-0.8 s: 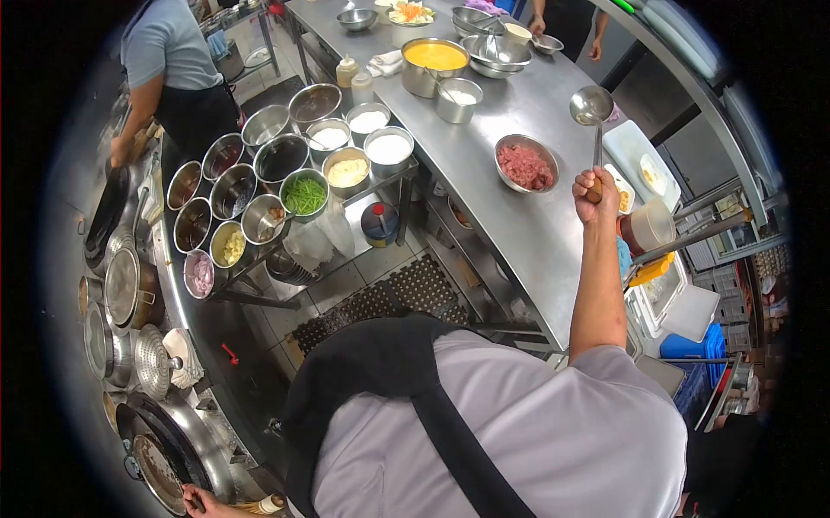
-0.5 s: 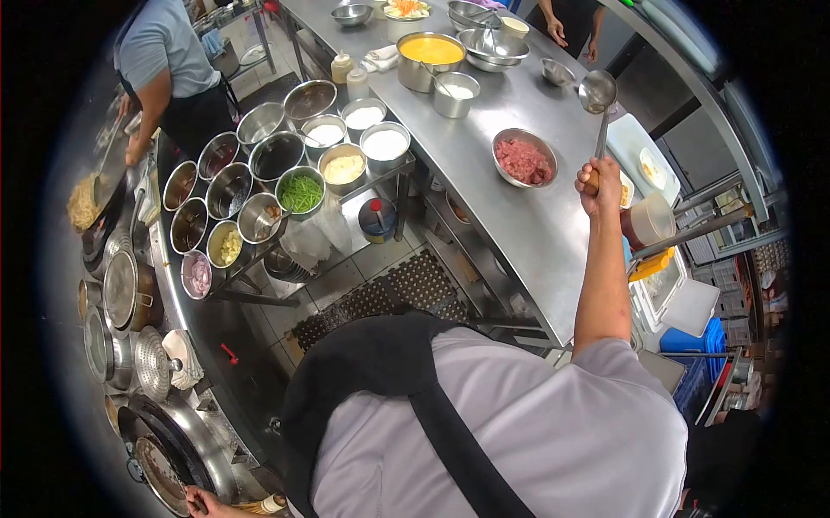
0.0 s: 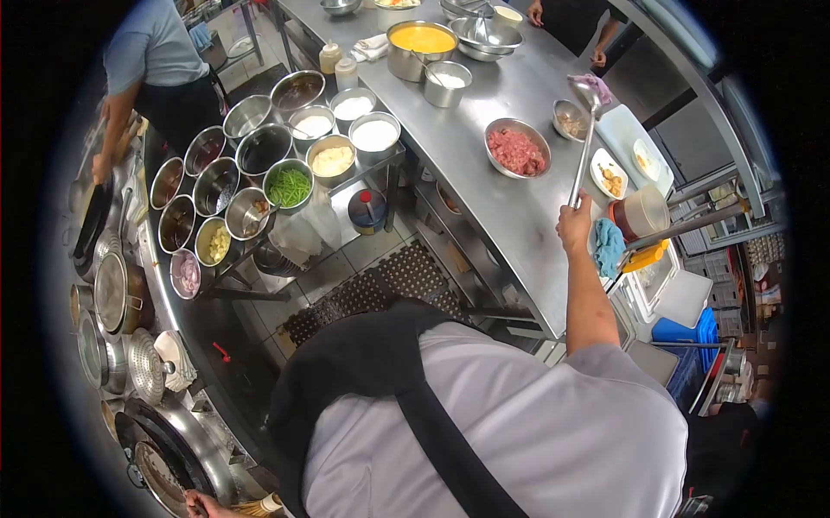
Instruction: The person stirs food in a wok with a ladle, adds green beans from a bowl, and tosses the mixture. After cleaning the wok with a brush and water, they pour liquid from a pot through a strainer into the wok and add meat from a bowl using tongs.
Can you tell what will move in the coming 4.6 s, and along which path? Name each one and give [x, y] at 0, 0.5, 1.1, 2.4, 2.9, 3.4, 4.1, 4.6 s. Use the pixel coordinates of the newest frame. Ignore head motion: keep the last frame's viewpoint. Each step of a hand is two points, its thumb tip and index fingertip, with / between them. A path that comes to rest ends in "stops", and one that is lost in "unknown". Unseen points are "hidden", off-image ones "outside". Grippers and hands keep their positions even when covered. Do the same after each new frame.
steel ladle with wooden grip: [586, 142] [539, 124] [158, 352] [170, 347] stops
mesh strainer with wooden handle: [165, 480] [166, 477] outside [105, 290] stops
steel bowl of raw meat: [517, 148] [517, 148] hidden [516, 149] [306, 218] [223, 486] outside outside
left hand: [185, 501]/[180, 492] [190, 499]/[187, 492] outside [153, 292]/[158, 282] [255, 295]/[257, 284] [251, 504]/[254, 509] outside outside
right hand: [565, 207]/[579, 190] [570, 197]/[572, 214] [188, 367]/[169, 359] [530, 174]/[527, 176] [337, 217]/[328, 211] [198, 455]/[199, 452] outside [239, 495]/[227, 494]

